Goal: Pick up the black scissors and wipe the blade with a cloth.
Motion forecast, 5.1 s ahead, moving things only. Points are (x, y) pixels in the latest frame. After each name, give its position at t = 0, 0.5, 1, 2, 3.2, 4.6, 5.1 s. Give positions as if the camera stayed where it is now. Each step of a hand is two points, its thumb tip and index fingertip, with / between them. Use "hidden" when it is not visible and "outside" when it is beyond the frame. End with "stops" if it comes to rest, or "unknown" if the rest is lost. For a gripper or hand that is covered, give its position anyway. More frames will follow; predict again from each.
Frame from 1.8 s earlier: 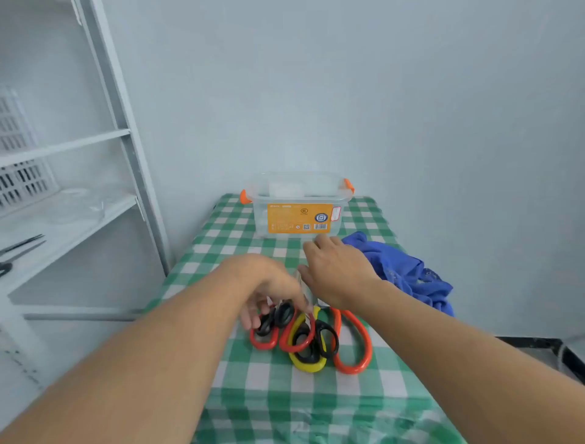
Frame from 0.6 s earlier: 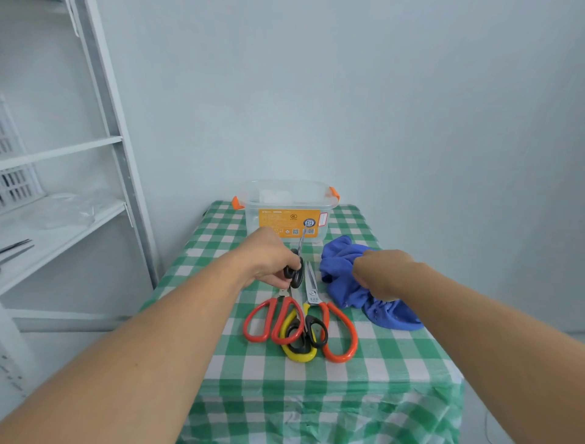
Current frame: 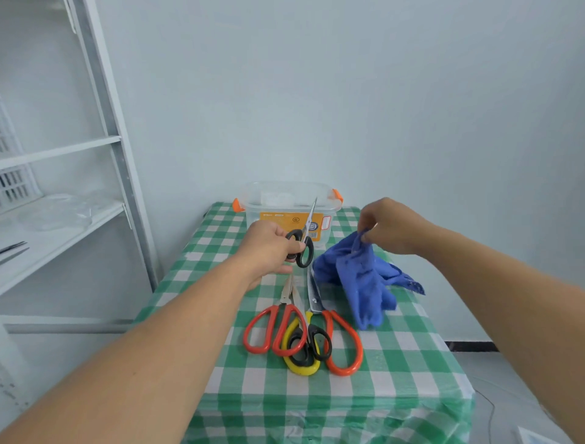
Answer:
small black-handled scissors: (303, 241) (316, 245) (340, 260) (318, 219) (304, 222) (302, 234) (304, 235)
blue cloth: (363, 276) (353, 286) (357, 292) (378, 279) (344, 279) (338, 290) (337, 290)
left hand: (302, 245)/(291, 243) (316, 252)/(307, 249) (341, 262)/(332, 260) (319, 228)/(313, 229) (304, 233)/(297, 233) (304, 249)/(296, 247) (308, 249)/(299, 248)
right hand: (372, 237)/(363, 238) (406, 258)/(401, 264) (413, 280)/(411, 277) (363, 214)/(360, 207) (311, 221)/(309, 233) (307, 229)/(317, 245) (309, 227)/(321, 246)

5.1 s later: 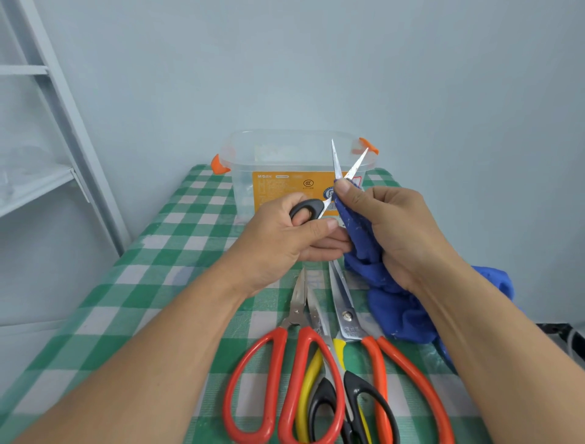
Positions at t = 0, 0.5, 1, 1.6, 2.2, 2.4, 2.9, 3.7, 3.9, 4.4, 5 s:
small black-handled scissors: (326, 200) (329, 201) (326, 197) (327, 197) (329, 194) (326, 192) (329, 194) (321, 182) (320, 186) (316, 180) (319, 189)
left hand: (332, 223)/(318, 221) (337, 224)/(324, 223) (334, 221)/(316, 222) (335, 222)/(314, 222) (331, 218)/(307, 224) (329, 217)/(302, 221) (328, 219)/(297, 220) (324, 206)/(287, 212) (319, 202)/(283, 211) (313, 195)/(312, 201) (335, 215)/(337, 219)
right hand: (334, 185)/(354, 218) (337, 178)/(364, 219) (338, 182)/(356, 223) (341, 182)/(356, 219) (341, 190)/(355, 221) (340, 191)/(350, 220) (338, 202)/(342, 218) (364, 174)/(358, 193) (391, 161)/(379, 186) (351, 183)/(340, 194) (346, 184)/(355, 183)

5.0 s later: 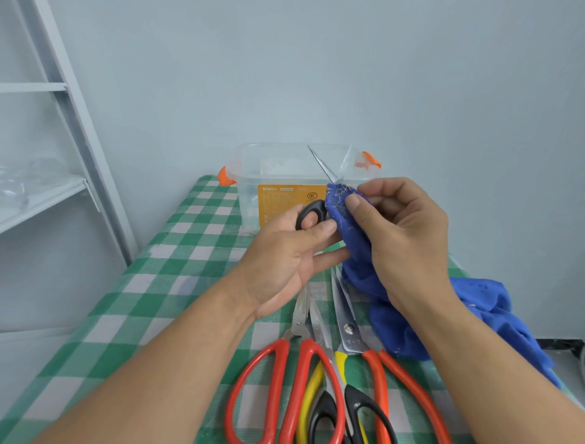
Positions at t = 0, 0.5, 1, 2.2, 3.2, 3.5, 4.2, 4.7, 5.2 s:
small black-handled scissors: (322, 203) (330, 205) (327, 188) (355, 188) (362, 190) (352, 185) (356, 191) (344, 186) (351, 196)
blue cloth: (393, 316) (395, 318) (395, 314) (399, 323) stops
left hand: (337, 228)/(338, 233) (342, 235)/(342, 238) (332, 221)/(305, 221) (326, 213)/(329, 220) (349, 246)/(335, 234) (348, 241)/(330, 229) (337, 237)/(329, 229) (327, 225)/(318, 218) (335, 240)/(325, 232)
right hand: (348, 199)/(357, 197) (338, 205)/(350, 212) (365, 189)/(366, 204) (346, 199)/(336, 214) (368, 204)/(360, 208) (361, 204)/(363, 205) (348, 200)/(339, 225) (357, 209)/(354, 226) (348, 203)/(350, 218)

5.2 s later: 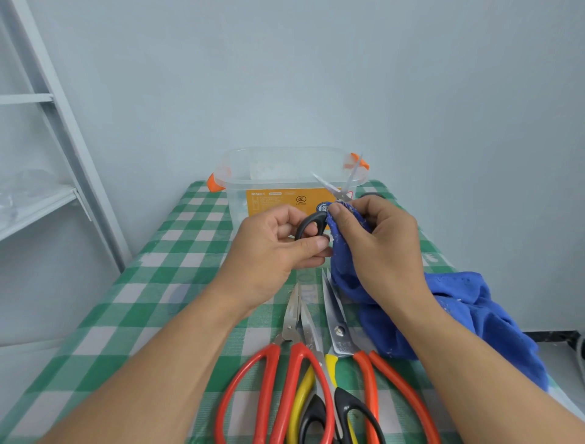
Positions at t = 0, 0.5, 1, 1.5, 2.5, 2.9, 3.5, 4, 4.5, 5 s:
small black-handled scissors: (336, 199) (336, 201) (327, 198) (320, 203) (309, 203) (307, 212) (301, 220) (300, 220) (310, 225) (309, 224)
blue cloth: (386, 325) (387, 326) (393, 318) (392, 321) (385, 314) (386, 317) (450, 304) (440, 307) (438, 305) (389, 321)
left hand: (322, 244)/(311, 235) (323, 245)/(316, 237) (312, 235)/(304, 229) (306, 231)/(297, 225) (295, 217)/(278, 197) (306, 216)/(289, 235) (310, 223)/(281, 247) (314, 228)/(290, 250) (320, 229)/(296, 252) (321, 234)/(300, 253)
right hand: (334, 206)/(336, 221) (334, 210)/(338, 224) (371, 186)/(369, 195) (347, 199)/(346, 214) (348, 201)/(345, 207) (334, 210)/(333, 219) (323, 209)/(331, 210) (314, 212)/(327, 231) (336, 194)/(342, 228) (311, 220)/(322, 238)

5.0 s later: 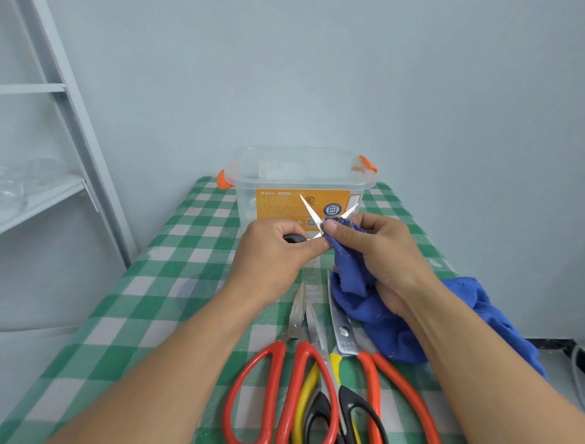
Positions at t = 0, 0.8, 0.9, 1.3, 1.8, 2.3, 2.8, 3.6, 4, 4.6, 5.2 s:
small black-handled scissors: (319, 226) (321, 227) (322, 230) (331, 234) (321, 228) (332, 231) (322, 228) (320, 214) (319, 209) (309, 214) (295, 208)
blue cloth: (395, 325) (398, 328) (397, 326) (395, 326) (397, 324) (396, 325) (395, 321) (398, 325) (395, 324) (397, 316) (397, 313)
left hand: (331, 236)/(309, 254) (333, 238)/(312, 254) (334, 240)/(313, 255) (338, 241)/(317, 259) (329, 233)/(307, 253) (339, 237)/(319, 256) (329, 233)/(306, 253) (299, 220)/(301, 218) (305, 206)/(309, 210) (297, 204)/(299, 213) (280, 197)/(278, 205)
right hand: (322, 223)/(331, 240) (328, 221)/(339, 238) (327, 224)/(338, 235) (350, 205)/(356, 235) (345, 208)/(354, 235) (352, 204)/(363, 236) (377, 193)/(376, 217) (333, 224)/(348, 230) (331, 224)/(342, 226) (359, 202)/(349, 214) (349, 214)/(348, 217)

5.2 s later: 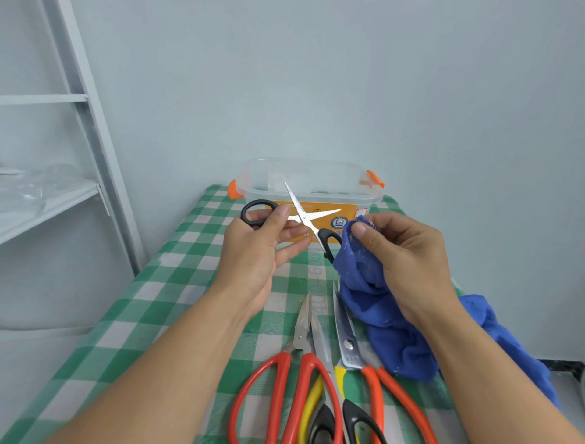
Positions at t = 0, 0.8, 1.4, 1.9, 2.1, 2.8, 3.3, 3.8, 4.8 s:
small black-handled scissors: (303, 221) (323, 228) (320, 230) (325, 227) (328, 231) (301, 237) (308, 249) (310, 249) (301, 257)
blue cloth: (400, 328) (457, 331) (401, 332) (456, 332) (458, 331) (403, 335) (453, 332) (453, 329) (402, 339)
left hand: (289, 209)/(286, 217) (315, 224)/(309, 220) (305, 216)/(298, 222) (314, 219)/(310, 227) (311, 220)/(305, 226) (290, 208)/(289, 216) (303, 217)/(301, 220) (298, 218)/(307, 229) (289, 216)/(296, 228)
right hand: (355, 228)/(354, 231) (342, 226)/(347, 235) (382, 210)/(382, 217) (346, 219)/(361, 215) (370, 212)/(379, 214) (362, 217)/(367, 221) (316, 241)/(334, 241) (315, 248)/(339, 217) (335, 230)/(353, 240)

